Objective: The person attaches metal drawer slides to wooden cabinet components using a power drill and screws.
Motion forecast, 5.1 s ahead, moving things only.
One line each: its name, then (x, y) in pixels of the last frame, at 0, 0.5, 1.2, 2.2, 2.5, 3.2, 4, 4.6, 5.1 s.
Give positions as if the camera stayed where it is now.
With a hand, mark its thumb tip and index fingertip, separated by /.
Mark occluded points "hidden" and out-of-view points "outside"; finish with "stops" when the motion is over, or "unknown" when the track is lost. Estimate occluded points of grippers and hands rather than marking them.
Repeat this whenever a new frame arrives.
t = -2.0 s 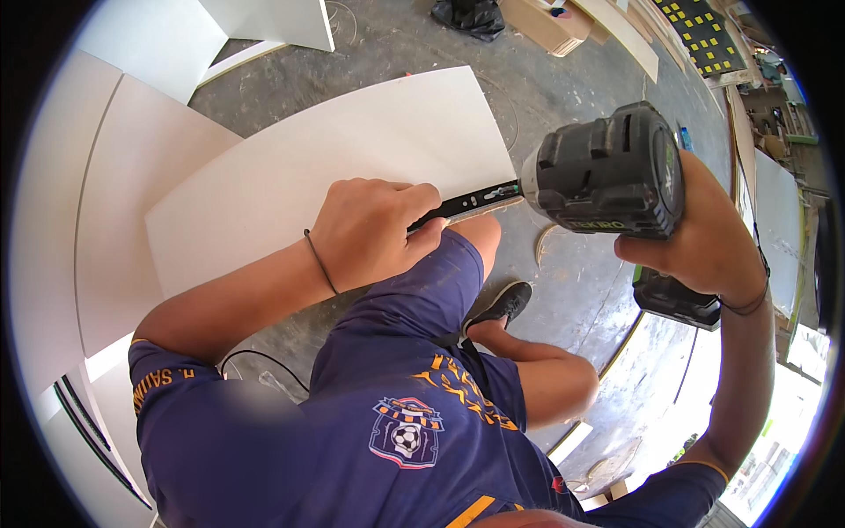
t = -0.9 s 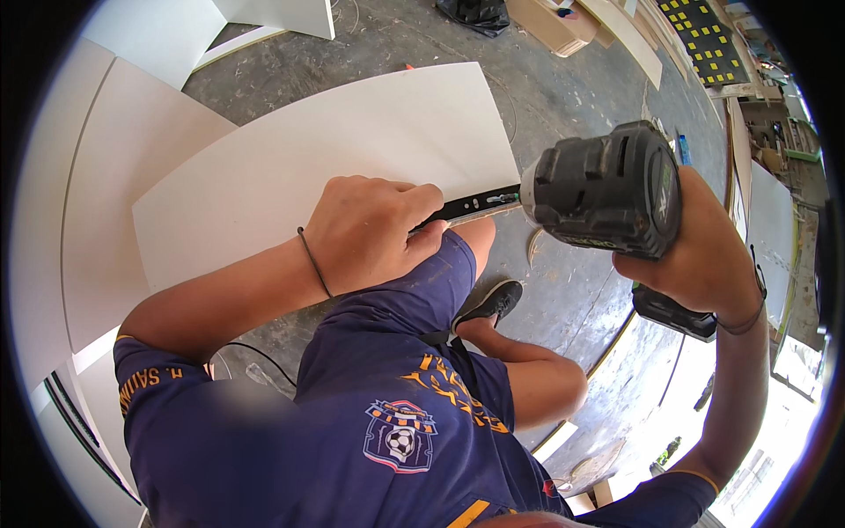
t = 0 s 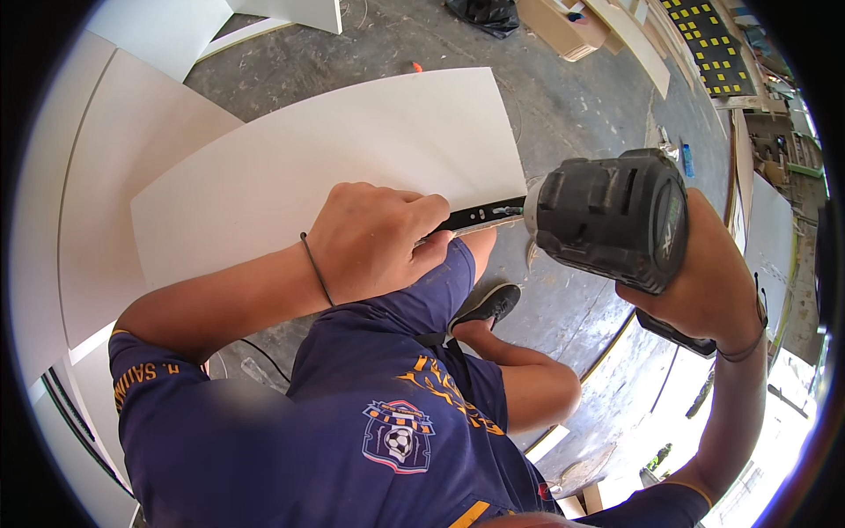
black and green cordless drill: (614, 222) (609, 218) (592, 209) (598, 229) (591, 221) (601, 228) (586, 228) (609, 221) (664, 282)
left hand: (435, 237)/(433, 219) (437, 237)/(431, 219) (432, 235)/(419, 221) (447, 235)/(438, 221) (442, 234)/(430, 221) (447, 235)/(430, 223) (449, 238)/(430, 228) (456, 243)/(437, 233) (453, 233)/(445, 217)
right hand: (623, 294)/(634, 196) (614, 269)/(624, 214) (609, 254)/(601, 213) (624, 272)/(613, 236) (611, 256)/(596, 218) (612, 270)/(609, 227) (599, 262)/(584, 216) (632, 248)/(613, 209) (644, 316)/(677, 264)

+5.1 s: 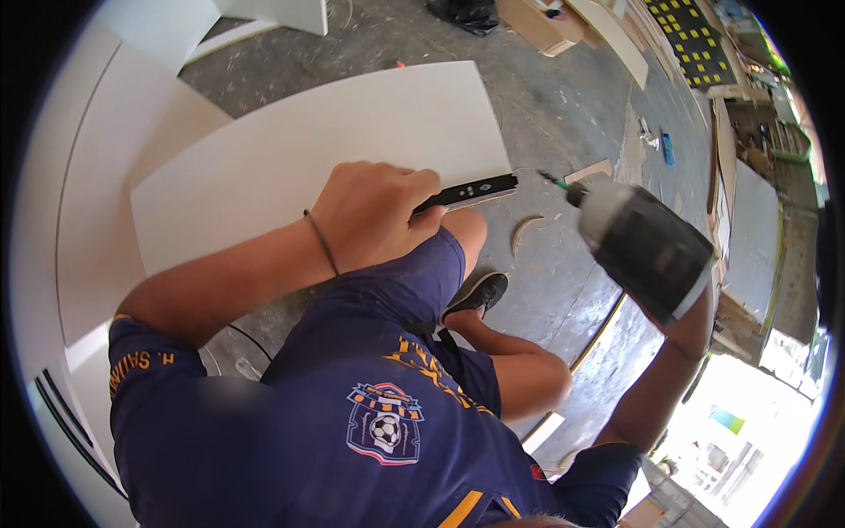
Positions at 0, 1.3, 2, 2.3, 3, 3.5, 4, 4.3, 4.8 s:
black and green cordless drill: (643, 247) (518, 300) (486, 308) (484, 319) (526, 296) (518, 290) (500, 309) (521, 319) (629, 261)
black metal drawer slide: (456, 194) (417, 269) (417, 269) (417, 269) (401, 189) (387, 208) (371, 202) (386, 194) (374, 215)
small dark screw: hidden (409, 329) (396, 369) (401, 366) (448, 251) (431, 256) (393, 303) (411, 311) (454, 236)
left hand: (433, 213)/(424, 198) (402, 318)/(407, 294) (369, 373)/(374, 343) (380, 368)/(392, 338) (236, 292)/(223, 263) (230, 300)/(219, 280) (214, 307)/(205, 291) (214, 304)/(204, 283) (225, 297)/(216, 269)
right hand: (627, 281)/(654, 228) (498, 331)/(496, 311) (472, 333)/(463, 313) (466, 353)/(463, 325) (504, 316)/(498, 288) (499, 313)/(499, 273) (491, 340)/(486, 303) (511, 350)/(505, 304) (601, 277)/(618, 218)

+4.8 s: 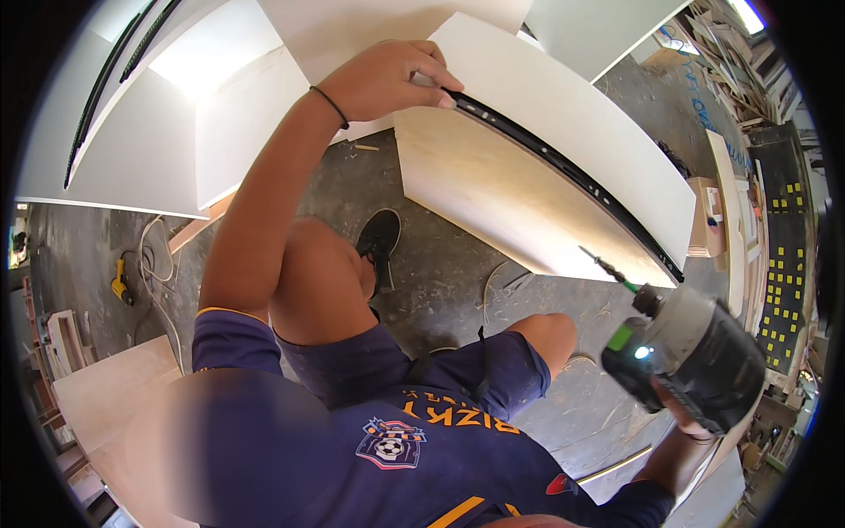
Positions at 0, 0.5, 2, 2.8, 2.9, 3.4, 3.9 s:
black and green cordless drill: (689, 356) (630, 81) (585, 61) (565, 46) (565, 47) (560, 50) (559, 53)
small dark screw: (586, 252) (496, 100) (476, 105) (471, 102) (469, 102) (475, 102) (478, 102)
right hand: (660, 363)/(700, 313) (650, 132)/(636, 76) (615, 114)/(593, 77) (606, 98)/(583, 73) (601, 96)/(580, 69) (597, 86)/(567, 65) (599, 100)/(571, 65)

